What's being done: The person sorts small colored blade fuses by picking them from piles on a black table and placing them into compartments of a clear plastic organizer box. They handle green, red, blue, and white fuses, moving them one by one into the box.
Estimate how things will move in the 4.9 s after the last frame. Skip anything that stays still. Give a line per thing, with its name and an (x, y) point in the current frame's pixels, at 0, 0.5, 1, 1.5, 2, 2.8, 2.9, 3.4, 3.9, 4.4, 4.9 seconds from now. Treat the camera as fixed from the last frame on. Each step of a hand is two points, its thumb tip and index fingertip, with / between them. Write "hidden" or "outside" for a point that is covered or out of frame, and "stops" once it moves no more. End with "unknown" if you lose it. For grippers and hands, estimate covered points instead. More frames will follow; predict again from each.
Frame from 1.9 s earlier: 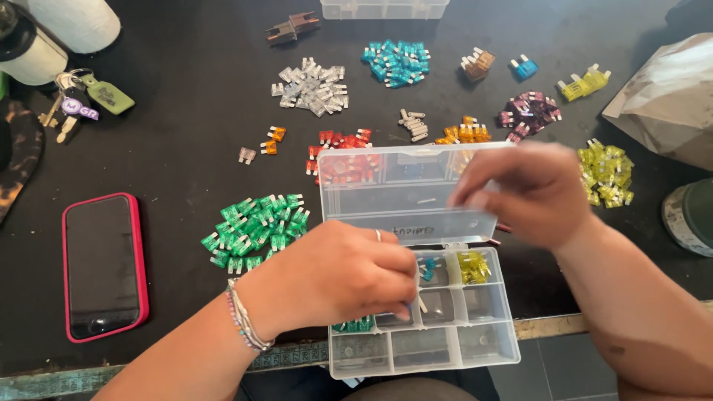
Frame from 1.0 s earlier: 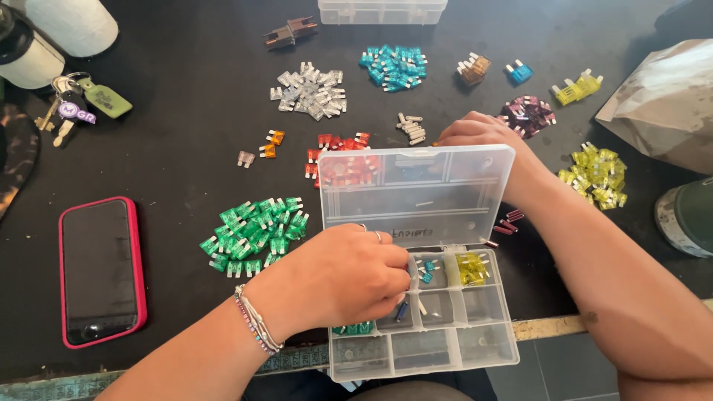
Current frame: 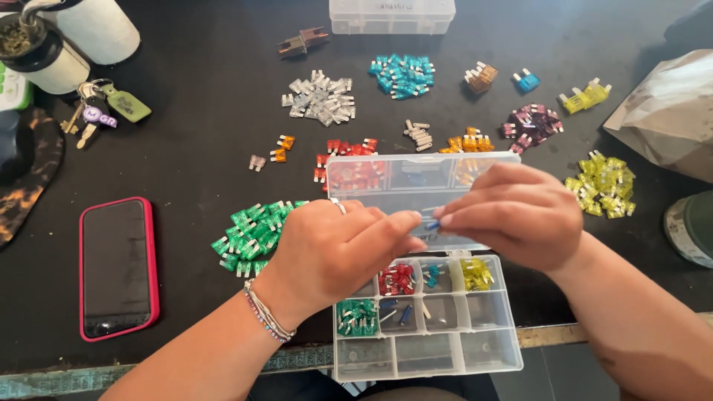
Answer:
blue torpedo fuse: (431, 225) (414, 296) (401, 301) (387, 306) stops
blue torpedo fuse: hidden hidden hidden hidden hidden (448, 239) (438, 246) (439, 254) (398, 293) (398, 297) (398, 302)
left hand: (422, 232)/(411, 222) (403, 288)/(388, 292) (402, 306)/(380, 296) (414, 280)/(385, 278) (412, 271)/(393, 272) (427, 253)/(419, 228) (427, 252)/(423, 240) (427, 251)/(420, 252) (402, 306)/(392, 293) (399, 297)/(383, 294) (411, 274)/(382, 274)
right hand: (456, 234)/(444, 223) (510, 120)/(505, 135) (464, 169)/(452, 167) (450, 167)/(444, 165) (440, 166)/(437, 163) (449, 247)/(453, 229) (446, 255)/(448, 234) (446, 263)/(447, 240) (486, 112)/(490, 114) (436, 190)/(435, 166) (435, 192)/(456, 177)

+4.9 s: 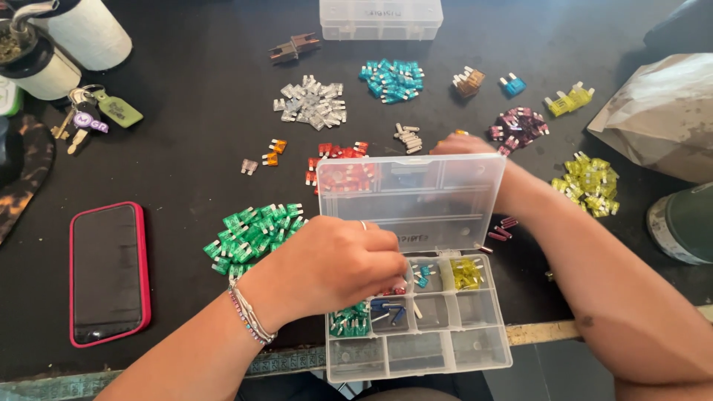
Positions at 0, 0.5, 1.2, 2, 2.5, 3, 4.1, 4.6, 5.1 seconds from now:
blue torpedo fuse: hidden (449, 200) (416, 268) (425, 275) (426, 275) (425, 278) (400, 309) hidden hidden
left hand: (404, 275)/(376, 276) (414, 247)/(404, 227) (406, 252)/(403, 258) (422, 277)/(395, 274) (422, 277)/(396, 274) (419, 276)/(394, 276) (395, 307)/(367, 305) (397, 299)/(364, 313) (427, 363)/(415, 311)
right hand: (428, 194)/(448, 180) (466, 190)/(452, 199) (477, 161)/(483, 141) (492, 108)/(469, 138) (491, 111)/(468, 139) (488, 113)/(468, 140) stops

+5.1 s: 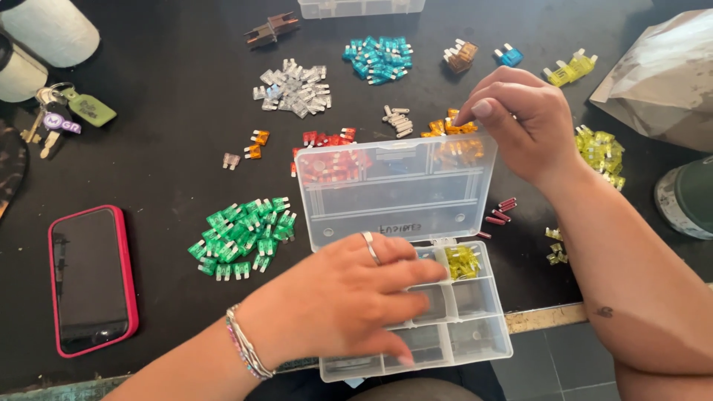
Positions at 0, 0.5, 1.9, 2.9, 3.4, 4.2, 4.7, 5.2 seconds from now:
white torpedo fuse: hidden hidden (440, 303) (444, 303) (440, 300) (438, 306) (415, 255) (405, 247)
left hand: (418, 366)/(405, 310) (425, 370)/(400, 309) (414, 278)/(426, 299) (431, 294)/(431, 292) (429, 293)/(429, 293) (431, 291)/(431, 290) (397, 239)/(388, 225) (398, 233)/(394, 222)
right hand: (476, 100)/(459, 123) (479, 99)/(460, 123) (419, 174)/(414, 159) (422, 176)/(414, 158) (422, 176)/(416, 158) (419, 177)/(416, 157) (548, 76)/(545, 90) (431, 250)/(411, 251)

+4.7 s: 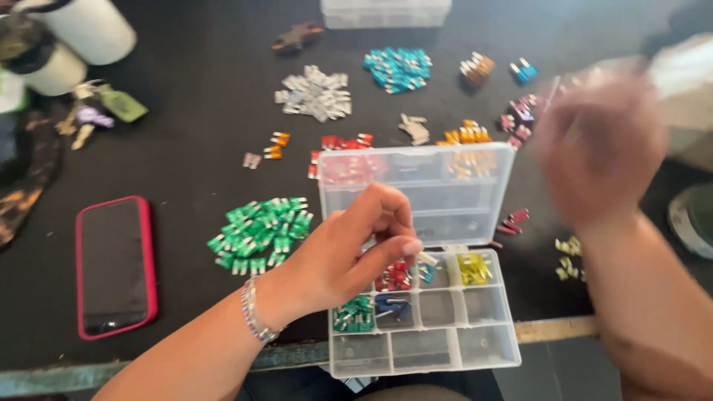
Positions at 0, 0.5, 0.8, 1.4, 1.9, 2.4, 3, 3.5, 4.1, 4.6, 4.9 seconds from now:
white torpedo fuse: (427, 258) (417, 251) (420, 238) (422, 258) (424, 263) (429, 266) (429, 271) (428, 275) (424, 279) stops
left hand: (411, 242)/(403, 228) (412, 236)/(408, 226) (425, 257)/(410, 228) (406, 248)/(416, 248) (415, 264)/(405, 258) (419, 270)/(411, 268) (418, 275)/(410, 273) (417, 273)/(409, 274) (419, 269)/(410, 278) (420, 264)/(399, 280) (420, 266)/(393, 278)
right hand: (563, 93)/(560, 106) (444, 254)/(424, 254) (424, 246)/(420, 230) (426, 275)/(430, 253) (448, 270)/(426, 262) (450, 264)/(444, 279) (448, 265)/(438, 290) (449, 274)/(435, 300) (433, 293)/(414, 315) (421, 292)/(408, 315) (418, 295)/(407, 316)

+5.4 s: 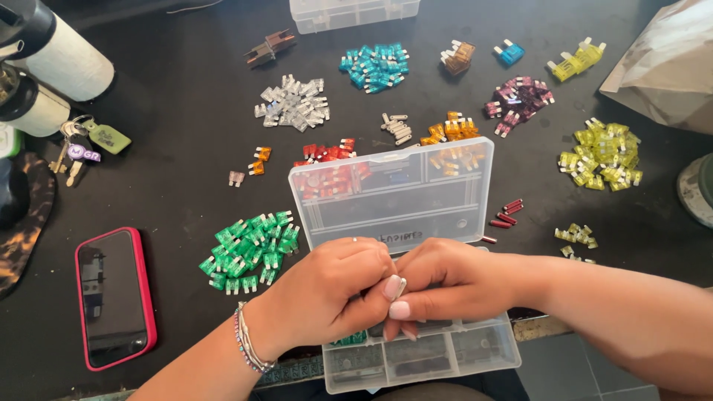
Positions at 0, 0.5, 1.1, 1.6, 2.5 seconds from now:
white torpedo fuse: (399, 287) (402, 266) (404, 273) (403, 279) (405, 284)
left hand: (396, 282)/(368, 294) (384, 271)/(411, 249) (391, 282)/(395, 261) (395, 287)/(391, 269) (400, 282)/(390, 272)
right hand: (395, 310)/(390, 335) (401, 280)/(394, 306) (409, 292)/(399, 321) (413, 294)/(397, 322) (411, 298)/(399, 325)

